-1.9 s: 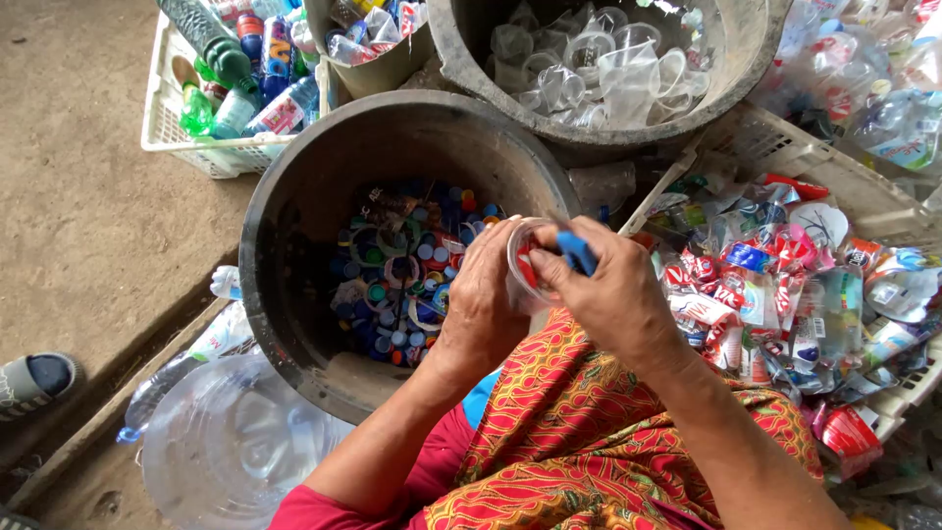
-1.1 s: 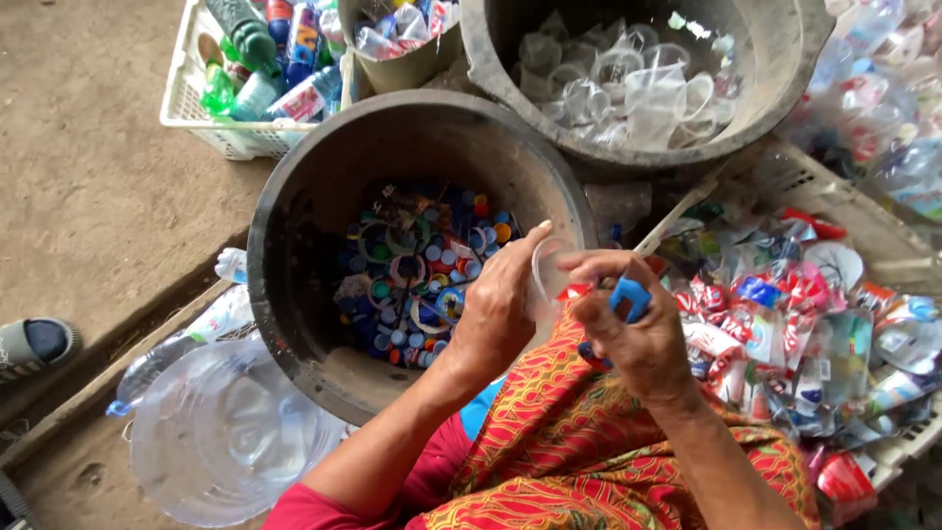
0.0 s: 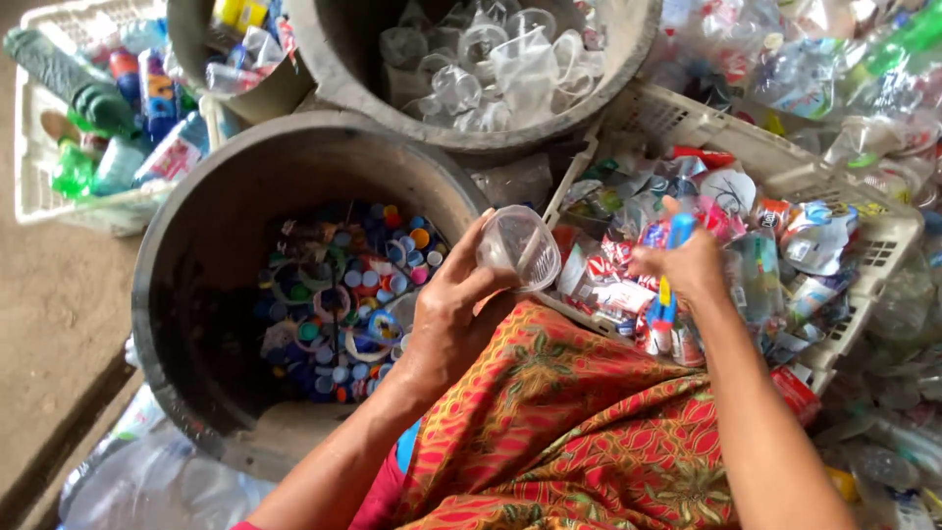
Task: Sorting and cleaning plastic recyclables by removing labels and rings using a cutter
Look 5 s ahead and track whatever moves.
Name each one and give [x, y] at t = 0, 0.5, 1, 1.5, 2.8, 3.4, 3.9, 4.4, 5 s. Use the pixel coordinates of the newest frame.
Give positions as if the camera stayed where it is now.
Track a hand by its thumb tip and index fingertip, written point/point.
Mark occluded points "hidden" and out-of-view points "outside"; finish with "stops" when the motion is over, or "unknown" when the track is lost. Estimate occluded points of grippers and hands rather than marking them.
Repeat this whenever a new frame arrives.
blue utility cutter: [670, 277] [640, 274] [577, 207] outside [887, 497] [567, 335] [497, 311] [434, 292] [448, 419]
clear plastic cup: [518, 249] [551, 212] hidden hidden hidden hidden hidden hidden hidden
clear plastic cup: hidden hidden hidden hidden [807, 410] [486, 339] [416, 304] [371, 273] [350, 271]
red and white film lid: hidden hidden hidden hidden [818, 421] [485, 334] [417, 302] [381, 273] [347, 272]
left hand: [520, 289]/[524, 281] [548, 245]/[559, 229] [482, 112]/[461, 87] [678, 289]/[690, 274] [767, 426]/[783, 347] [459, 339]/[466, 303] [435, 332]/[417, 272] [370, 260]/[371, 236] [326, 258]/[333, 242]
right hand: [643, 255]/[673, 205] [617, 216]/[615, 202] [580, 138]/[551, 157] outside [852, 448]/[862, 434] [507, 341]/[511, 301] [441, 313]/[455, 274] [421, 299]/[420, 260] [395, 380]/[388, 376]

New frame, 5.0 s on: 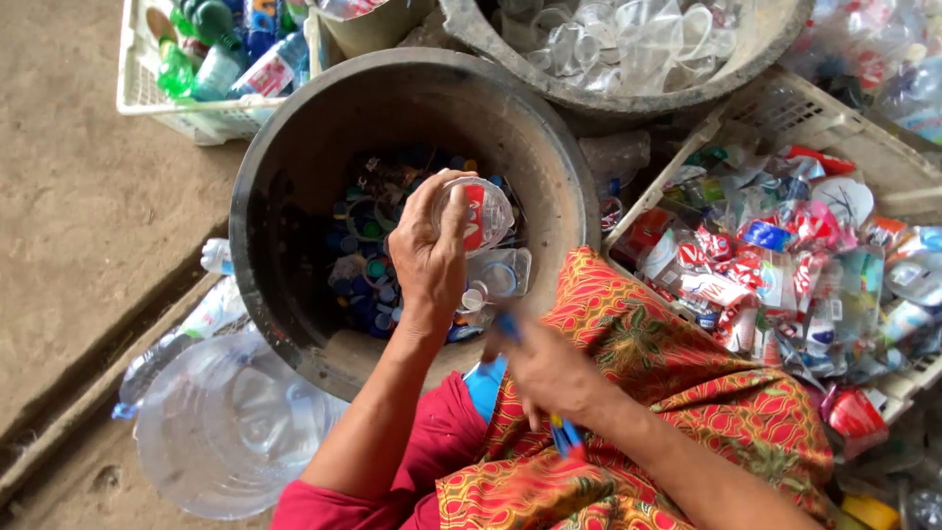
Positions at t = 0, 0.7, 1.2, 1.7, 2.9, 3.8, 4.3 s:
blue utility cutter: [539, 383] [627, 245] [659, 261] [697, 291] [812, 252] [640, 72] outside
clear plastic cup: [477, 215] [543, 240] [612, 246] [599, 233] [700, 266] [602, 7] hidden
red and white film lid: [474, 215] [543, 240] [614, 249] [627, 258] hidden hidden hidden
left hand: [460, 197]/[464, 182] [532, 258]/[539, 201] [580, 246]/[608, 196] [555, 251]/[601, 182] [671, 296]/[676, 294] [618, 60]/[589, 3] [620, 198]/[632, 175]
right hand: [493, 334]/[480, 329] [577, 251]/[590, 204] [615, 224]/[621, 221] [669, 262]/[652, 237] [792, 213]/[810, 210] [626, 20]/[640, 26] outside

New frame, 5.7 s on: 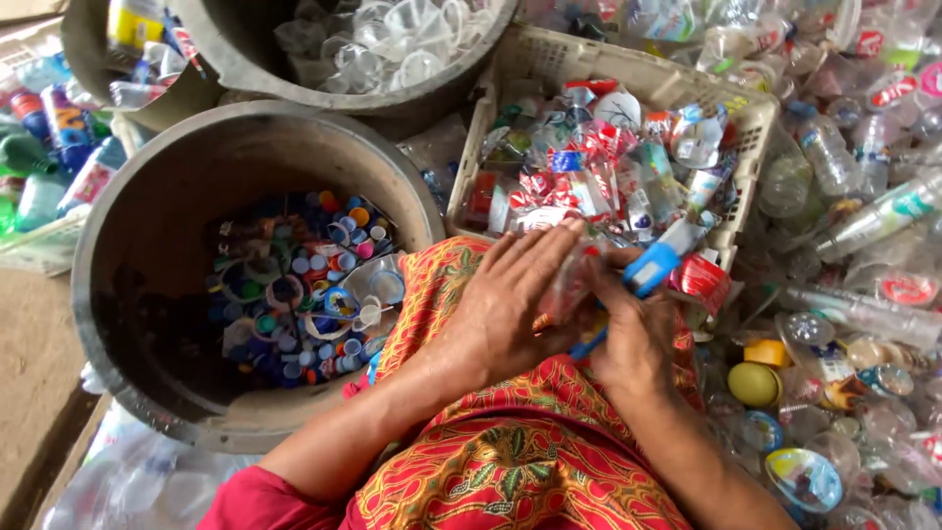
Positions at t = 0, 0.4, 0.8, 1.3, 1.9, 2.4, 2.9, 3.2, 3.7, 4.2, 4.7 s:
blue utility cutter: [636, 283] [608, 313] [574, 324] [540, 335] [616, 276] [600, 268] [603, 322] [624, 302] [645, 254] [679, 198] [580, 202]
clear plastic cup: [570, 283] [504, 279] [505, 262] [476, 231] [547, 288] [550, 289] [529, 278] [547, 278] [577, 216] [550, 198] [557, 182]
red and white film lid: hidden [506, 280] [508, 263] [479, 235] [557, 286] [565, 284] [574, 283] [579, 282] [589, 216] [561, 198] hidden
left hand: [576, 330]/[581, 218] [490, 249]/[508, 246] [493, 249]/[498, 236] [454, 209]/[459, 205] [563, 349]/[564, 225] [543, 312]/[548, 212] [548, 318]/[550, 244] [546, 323]/[548, 227] [561, 256]/[570, 223] [547, 233]/[544, 228] [544, 209]/[557, 209]
right hand: [600, 262]/[604, 260] [601, 281]/[579, 256] [557, 267]/[523, 233] [517, 330]/[500, 295] [581, 275]/[580, 246] [555, 269]/[558, 259] [537, 305]/[537, 305] [589, 309]/[588, 260] [589, 249]/[592, 247] [652, 175]/[659, 159] [558, 193]/[572, 200]

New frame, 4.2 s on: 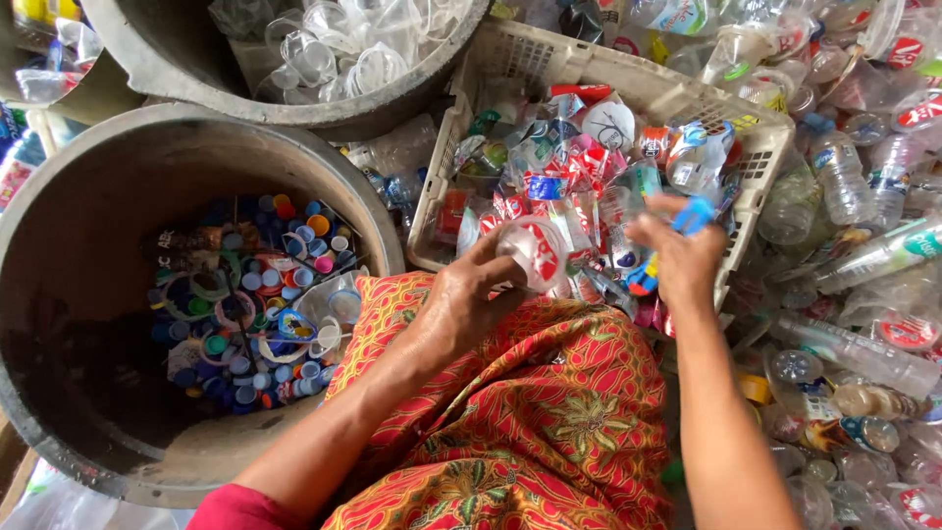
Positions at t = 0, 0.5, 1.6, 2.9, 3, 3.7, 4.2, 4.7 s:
blue utility cutter: [673, 243] [565, 247] [574, 235] [788, 440] [779, 386] outside [800, 487] [928, 386]
clear plastic cup: [531, 253] [540, 230] [517, 233] hidden hidden hidden hidden hidden
cup with blue and yellow printed lid: [797, 526] [797, 526] [797, 526] [797, 526] [797, 526] [797, 526] [797, 526] [816, 435]
small clear plastic bottle: [804, 380] [804, 380] [804, 380] [804, 380] [804, 380] [917, 454] hidden hidden
left hand: [528, 292]/[524, 288] [525, 260]/[540, 260] [518, 276]/[531, 251] [564, 252]/[570, 249] [570, 297]/[568, 280] [580, 321]/[583, 315] [576, 322]/[578, 311] [583, 324]/[597, 290]
right hand: [644, 216]/[651, 199] [541, 237]/[556, 242] [531, 230]/[531, 206] [764, 434]/[776, 423] [765, 383]/[795, 372] [909, 503]/[922, 496] [783, 498]/[807, 503] [880, 441]/[810, 331]

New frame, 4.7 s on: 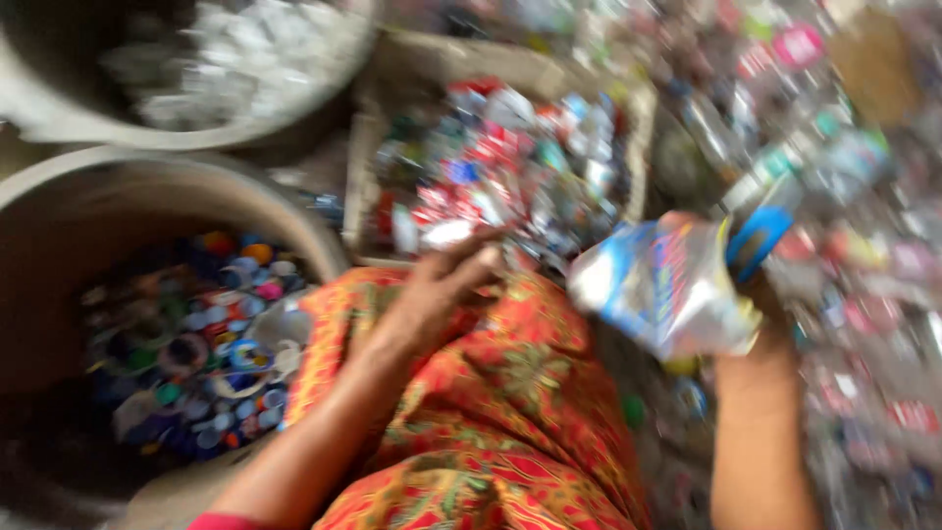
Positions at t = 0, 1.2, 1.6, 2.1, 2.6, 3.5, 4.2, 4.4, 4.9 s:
blue utility cutter: [757, 241] [638, 52] [652, 272] [686, 459] [737, 305] [524, 200] [407, 307] [407, 275] [306, 250]
clear plastic cup: hidden hidden hidden hidden [686, 297] [423, 242] [313, 285] [274, 278] [256, 275]
cup with blue and yellow printed lid: [665, 287] [537, 9] hidden hidden hidden hidden hidden hidden hidden
red and white film lid: hidden hidden hidden hidden hidden [432, 243] [258, 312] [189, 314] [181, 306]
left hand: [489, 256]/[505, 233] [391, 278]/[400, 261] [405, 269]/[411, 255] [490, 278]/[496, 269] [493, 269]/[492, 251] [381, 241]/[398, 212] [290, 254]/[310, 242] [254, 250]/[258, 238] [263, 254]/[257, 245]
right hand: [729, 292]/[674, 226] [593, 39]/[618, 15] [638, 274]/[642, 275] [669, 462]/[689, 473] [696, 293]/[708, 270] [474, 214]/[480, 201] [382, 262]/[367, 267] [398, 289]/[376, 273] [341, 268]/[293, 236]

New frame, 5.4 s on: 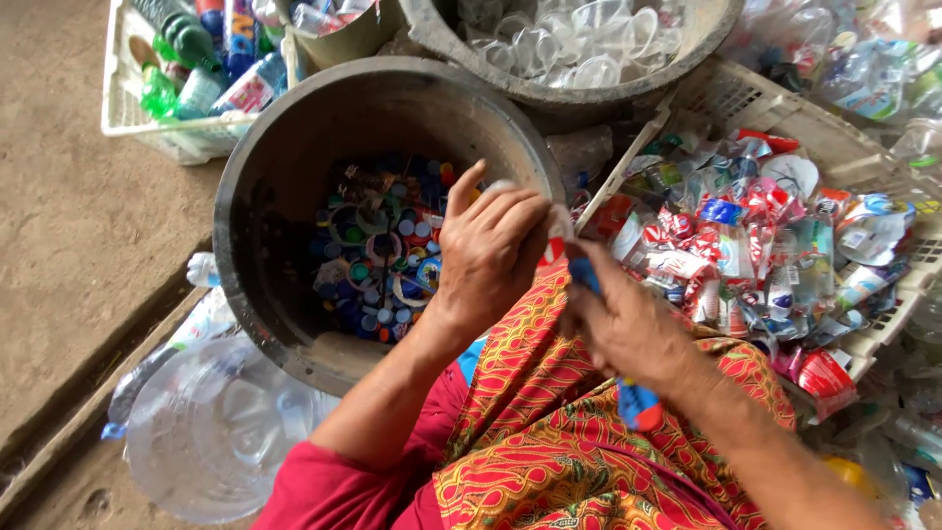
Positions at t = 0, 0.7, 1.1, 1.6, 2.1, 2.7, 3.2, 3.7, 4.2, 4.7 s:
blue utility cutter: [611, 339] [661, 303] [653, 287] [620, 289] [660, 286] [776, 289] [779, 256] [706, 285] [680, 292] [695, 250]
clear plastic cup: [539, 228] [582, 276] [581, 276] [575, 288] [572, 251] [694, 253] [659, 233] [642, 245] [652, 234] [663, 227]
red and white film lid: [553, 250] [588, 280] [588, 277] [579, 309] [584, 277] hidden hidden hidden hidden hidden
left hand: [553, 215]/[550, 204] [601, 323]/[590, 213] [586, 302]/[579, 224] [550, 297]/[577, 248] [563, 272]/[564, 220] [663, 298]/[675, 283] [640, 278]/[642, 270] [620, 287]/[647, 262] [631, 251]/[634, 262] [629, 242]/[638, 258]
right hand: [574, 292]/[560, 244] [620, 287]/[626, 251] [608, 280]/[603, 250] [576, 288]/[570, 281] [588, 303]/[598, 238] [703, 272]/[709, 273] [744, 223]/[756, 220] [693, 240]/[690, 232] [693, 321]/[687, 283] [736, 273]/[724, 229]

